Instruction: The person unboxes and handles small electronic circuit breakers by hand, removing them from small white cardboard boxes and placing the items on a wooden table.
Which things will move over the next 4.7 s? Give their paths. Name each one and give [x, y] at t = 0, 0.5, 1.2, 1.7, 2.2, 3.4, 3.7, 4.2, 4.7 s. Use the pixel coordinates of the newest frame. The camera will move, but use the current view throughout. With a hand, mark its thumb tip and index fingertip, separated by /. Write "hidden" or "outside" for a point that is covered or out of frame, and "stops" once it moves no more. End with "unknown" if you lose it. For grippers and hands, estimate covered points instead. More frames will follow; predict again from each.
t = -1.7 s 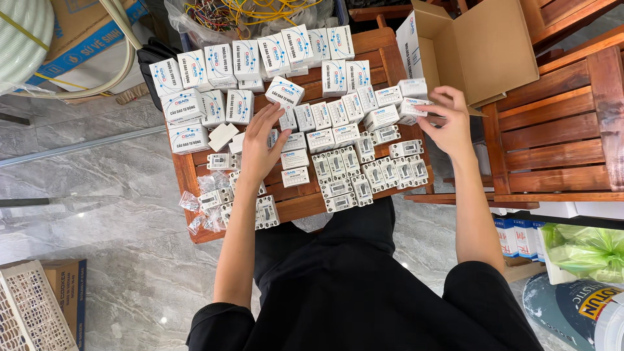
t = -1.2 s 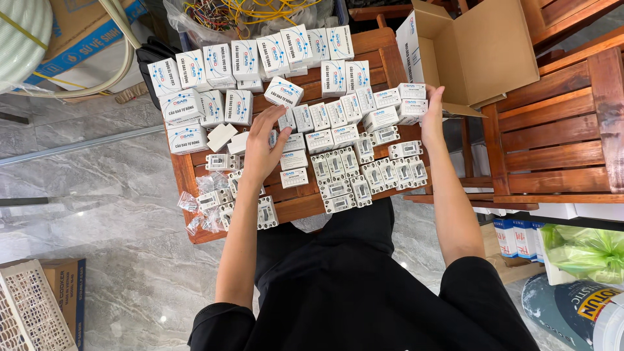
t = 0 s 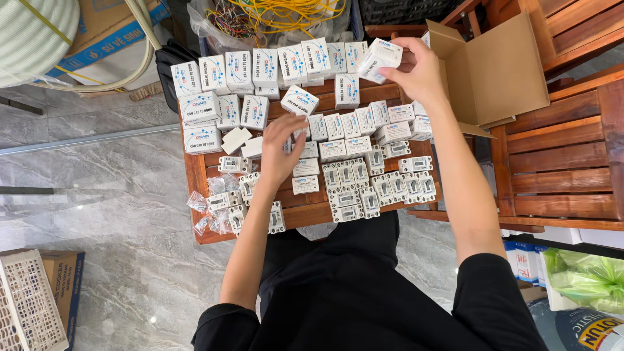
small white printed box: [379, 60] [314, 79] [302, 94] [307, 99] [307, 107] [291, 103] [300, 110] [296, 111] [303, 111]
left hand: [304, 134]/[308, 124] [304, 103]/[294, 83] [284, 110]/[279, 95] [294, 114]/[283, 91] [292, 125]/[288, 94] [299, 114]/[263, 85] [306, 130]/[281, 81] [308, 116]/[277, 80] [286, 118]/[283, 94]
right hand: [381, 73]/[390, 44] [324, 95]/[332, 54] [316, 97]/[327, 64] [319, 112]/[323, 68] [308, 134]/[312, 82] [295, 145]/[309, 99] [308, 114]/[312, 99] [320, 108]/[311, 110] [326, 99]/[322, 102]

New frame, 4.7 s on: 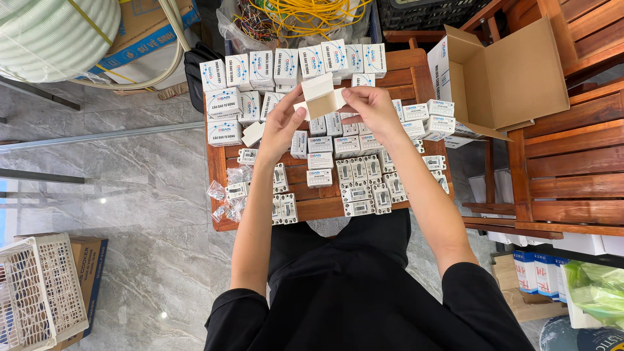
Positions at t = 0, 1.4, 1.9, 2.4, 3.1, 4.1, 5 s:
small white printed box: [320, 100] [292, 159] [287, 160] [279, 157] hidden hidden hidden
white circuit breaker: [344, 170] [344, 170] [344, 170] [326, 125] [324, 114] [315, 107] [315, 109]
left hand: [304, 107]/[302, 85] [299, 174]/[278, 154] [302, 175]/[267, 145] [335, 146]/[318, 119] [323, 135]/[324, 115] [299, 116]/[294, 101] [308, 122]/[298, 109]
right hand: [342, 91]/[338, 95] [345, 164]/[344, 160] [345, 169]/[343, 168] [340, 120]/[339, 119] [336, 117]/[324, 90] [321, 117]/[327, 91] [326, 111]/[332, 82]

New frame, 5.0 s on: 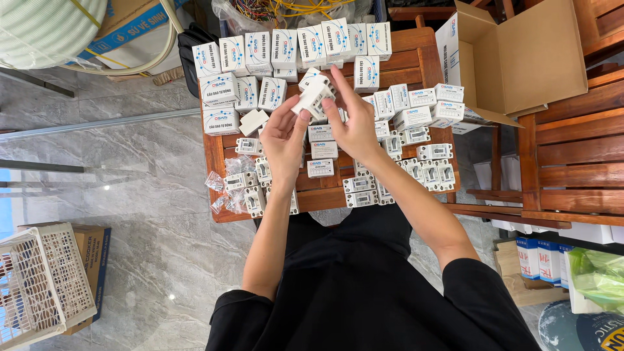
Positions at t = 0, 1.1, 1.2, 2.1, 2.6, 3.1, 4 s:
small white printed box: hidden [271, 139] [273, 126] [317, 90] [316, 89] [321, 89] [324, 90]
white circuit breaker: [315, 97] [338, 85] [341, 82] [334, 83] [325, 85] [324, 91] [332, 96]
left hand: [308, 111]/[297, 97] [283, 158]/[257, 142] [285, 148]/[255, 127] [320, 117]/[310, 78] [322, 114]/[312, 77] [321, 116]/[311, 79] [327, 114]/[317, 80]
right hand: [327, 99]/[334, 66] [352, 85]/[348, 67] [355, 80]/[351, 63] [328, 96]/[343, 60] [318, 102]/[332, 66] [325, 94]/[331, 86] [325, 98]/[332, 88]

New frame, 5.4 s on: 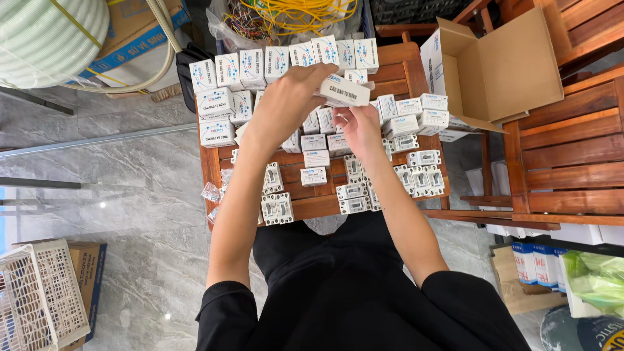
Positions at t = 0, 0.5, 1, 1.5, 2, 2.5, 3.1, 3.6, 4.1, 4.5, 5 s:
small white printed box: [343, 93] [336, 106] [323, 104] [317, 100] [313, 107] [315, 109] [315, 110] [313, 109] [311, 99] stops
white circuit breaker: hidden hidden [331, 103] [325, 100] [319, 109] [321, 108] [320, 109] [318, 109] hidden hidden hidden
small clear bag of screws: hidden hidden hidden hidden [233, 174] [232, 174] [232, 174] [273, 129] [312, 121] [315, 112] [316, 112]
left hand: [319, 103]/[333, 69] [316, 120]/[319, 90] [314, 123]/[309, 102] [312, 124]/[306, 101] [314, 130]/[306, 110] [256, 143]/[249, 131] [230, 175]/[229, 171] [271, 124]/[267, 119] [308, 113]/[301, 103] [322, 133]/[321, 113] [312, 120]/[311, 109]
right hand: [347, 101]/[342, 91] [343, 97]/[332, 105] [312, 112]/[339, 76] [313, 111]/[336, 56] [314, 120]/[319, 97] [320, 127]/[329, 112] [319, 126]/[326, 111] [321, 131]/[322, 100] [317, 132]/[316, 113] [322, 119]/[320, 111] [315, 121]/[317, 103]

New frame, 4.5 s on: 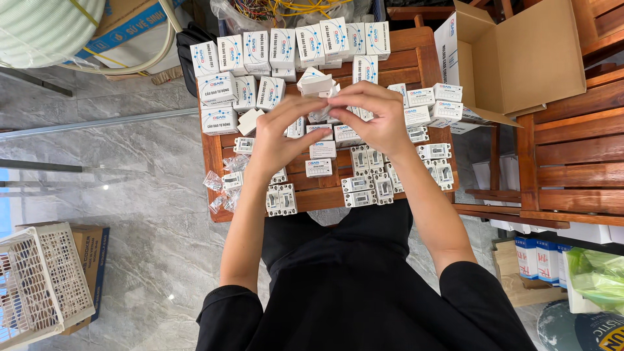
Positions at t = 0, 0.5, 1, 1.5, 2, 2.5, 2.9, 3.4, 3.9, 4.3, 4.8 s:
left hand: [329, 127]/[328, 105] [318, 112]/[318, 100] [313, 105]/[312, 94] [310, 123]/[300, 92] [313, 117]/[300, 95] [316, 117]/[299, 97] [316, 117]/[298, 95] [314, 112]/[314, 99] stops
right hand: [329, 111]/[328, 103] [322, 113]/[324, 93] [320, 113]/[322, 91] [312, 100]/[311, 95] [311, 99]/[315, 106] [312, 98]/[317, 103] [316, 110]/[317, 105] [333, 101]/[328, 95] [333, 71]/[331, 58] [328, 98]/[328, 89] [331, 101]/[328, 86]

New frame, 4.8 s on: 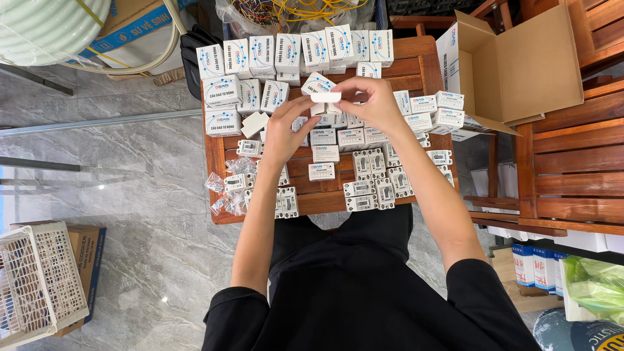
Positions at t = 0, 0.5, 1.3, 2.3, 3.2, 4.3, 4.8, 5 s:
small white printed box: [326, 104] [326, 105] [327, 107] [442, 99] [408, 84] [403, 81] stops
small white printed box: [381, 46] [381, 46] [381, 46] [381, 46] [381, 46] [378, 41] [394, 20] [377, 16]
left hand: [319, 116]/[319, 102] [318, 115]/[317, 104] [316, 116]/[321, 112] [313, 123]/[314, 108] [319, 124]/[322, 111] [338, 135]/[338, 121] [339, 134]/[337, 118] [338, 131]/[337, 114]
right hand: [335, 106]/[333, 91] [334, 108]/[330, 105] [334, 115]/[330, 114] [455, 108]/[456, 76] [419, 87]/[406, 74] [383, 53]/[388, 14] [391, 41]/outside [373, 35]/[385, 1]

